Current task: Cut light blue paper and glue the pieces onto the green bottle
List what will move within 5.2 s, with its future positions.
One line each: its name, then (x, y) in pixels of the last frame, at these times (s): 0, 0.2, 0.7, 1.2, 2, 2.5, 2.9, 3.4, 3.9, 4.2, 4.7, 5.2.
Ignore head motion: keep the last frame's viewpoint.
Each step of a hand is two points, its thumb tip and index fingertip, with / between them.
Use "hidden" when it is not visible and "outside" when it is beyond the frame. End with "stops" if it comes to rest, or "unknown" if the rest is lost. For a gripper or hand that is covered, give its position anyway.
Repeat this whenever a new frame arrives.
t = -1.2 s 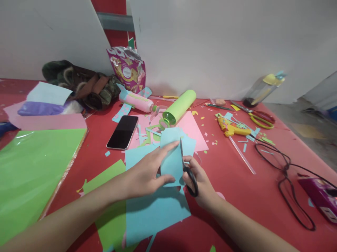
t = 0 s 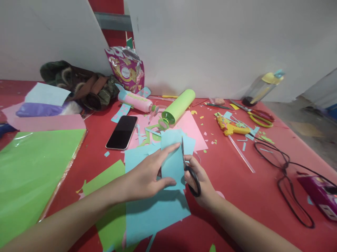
folded light blue paper piece: (173, 159) (173, 160) (174, 161) (174, 161) (175, 162) (175, 164) (176, 165) (176, 165) (175, 165) (175, 165) (173, 166) (172, 167)
left hand: (176, 178)/(179, 145) (175, 179)/(180, 145) (177, 179)/(182, 146) (177, 180)/(180, 147) (178, 182)/(182, 147) (178, 185)/(182, 149) (178, 185)/(184, 149) (179, 187)/(184, 149) (178, 186)/(183, 149) (177, 186)/(183, 150) (175, 187)/(181, 150) (173, 187)/(181, 151)

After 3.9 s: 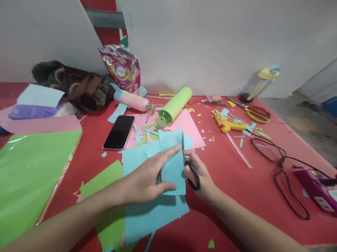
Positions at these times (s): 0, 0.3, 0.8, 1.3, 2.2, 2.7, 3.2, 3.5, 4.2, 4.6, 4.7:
black-handled scissors: (187, 162) (187, 162) (186, 161) (186, 162) (184, 161) (183, 162) (181, 162) (179, 163) (186, 164) stops
folded light blue paper piece: (172, 163) (172, 163) (170, 164) (169, 165) (166, 167) (163, 169) (159, 170) (152, 170) (153, 194) (152, 198) (152, 194)
left hand: (176, 184)/(180, 147) (174, 184)/(180, 148) (172, 185)/(178, 148) (171, 185)/(178, 149) (166, 185)/(177, 150) (161, 188)/(176, 151) (156, 188)/(172, 152) (148, 186)/(166, 151) (151, 213)/(173, 176) (152, 221)/(174, 184) (151, 218)/(172, 187)
right hand: (186, 165)/(180, 158) (186, 164)/(180, 156) (185, 164)/(180, 157) (183, 164)/(181, 158) (182, 164)/(180, 157) (183, 165)/(179, 157) (181, 167)/(179, 158) (177, 168)/(178, 160) (175, 171)/(184, 154) stops

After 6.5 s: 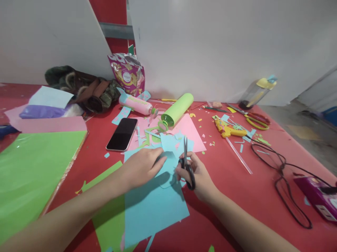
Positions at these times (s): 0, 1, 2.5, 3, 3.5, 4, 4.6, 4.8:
black-handled scissors: (186, 165) (176, 175) (178, 171) (189, 167) (197, 160) stops
folded light blue paper piece: (162, 167) (157, 161) (159, 166) (167, 172) (171, 171) stops
left hand: (166, 157)/(159, 163) (161, 152)/(160, 143) (165, 151)/(165, 154) (170, 158)/(169, 162) (171, 163)/(166, 162) stops
right hand: (176, 167)/(181, 159) (176, 185)/(166, 165) (176, 175)/(167, 164) (175, 170)/(182, 161) (183, 160)/(192, 154) stops

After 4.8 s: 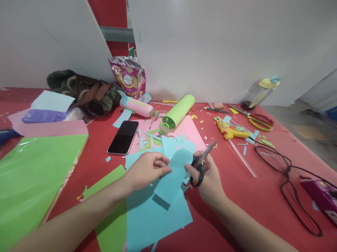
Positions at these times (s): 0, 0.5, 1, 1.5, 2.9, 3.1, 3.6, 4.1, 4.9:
black-handled scissors: (200, 164) (199, 164) (198, 165) (199, 165) (182, 170) stops
folded light blue paper piece: (174, 176) (174, 177) (173, 180) (173, 180) (164, 166) (165, 168) (169, 172) stops
left hand: (173, 170)/(169, 168) (174, 171)/(169, 168) (172, 169)/(171, 159) (176, 173)/(178, 170) (167, 156)/(172, 149) (168, 159)/(174, 151) (171, 163)/(176, 153) (171, 163)/(176, 152) (170, 163)/(174, 149)
right hand: (186, 165)/(195, 158) (185, 164)/(194, 158) (184, 165)/(193, 159) (185, 165)/(193, 157) (186, 181)/(178, 164) (187, 177)/(179, 163) (187, 175)/(179, 163) (179, 174)/(180, 165) (179, 175)/(180, 165)

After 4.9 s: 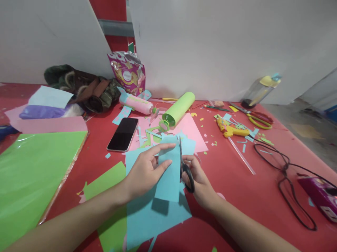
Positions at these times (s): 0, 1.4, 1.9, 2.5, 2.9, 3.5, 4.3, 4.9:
black-handled scissors: (183, 165) (183, 166) (183, 166) (183, 166) (182, 167) (180, 171) (177, 176) (176, 179)
folded light blue paper piece: (168, 168) (164, 170) (163, 171) (161, 172) (157, 175) (150, 180) (138, 186) (133, 187)
left hand: (171, 160)/(174, 146) (168, 161)/(174, 148) (168, 162)/(174, 149) (168, 163)/(175, 150) (165, 164)/(173, 152) (160, 166)/(172, 156) (152, 172)/(165, 164) (149, 175)/(164, 168)
right hand: (179, 171)/(180, 162) (185, 171)/(180, 162) (183, 171)/(180, 162) (186, 173)/(180, 162) (184, 174)/(180, 163) (183, 178)/(179, 166) (181, 186)/(174, 172) (180, 189)/(173, 175)

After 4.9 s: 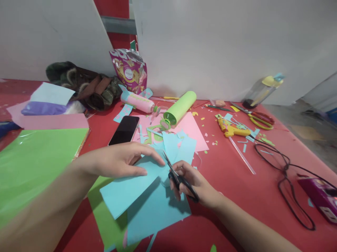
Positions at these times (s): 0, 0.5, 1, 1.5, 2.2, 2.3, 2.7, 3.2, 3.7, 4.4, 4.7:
left hand: (150, 172)/(165, 166) (149, 175)/(164, 170) (148, 176)/(162, 170) (150, 177)/(163, 170) (151, 179)/(165, 171) (151, 179)/(165, 172) (151, 180)/(166, 173) (151, 181)/(166, 174) (151, 184)/(165, 177) (151, 186)/(164, 178) (149, 189)/(162, 181)
right hand: (181, 187)/(173, 174) (181, 189)/(172, 174) (180, 190)/(173, 176) (181, 190)/(173, 176) (180, 189)/(173, 175) (181, 189)/(173, 175) (181, 189)/(173, 175) (180, 189)/(173, 175) (180, 190)/(172, 176) (179, 190)/(172, 176) (177, 192)/(171, 178)

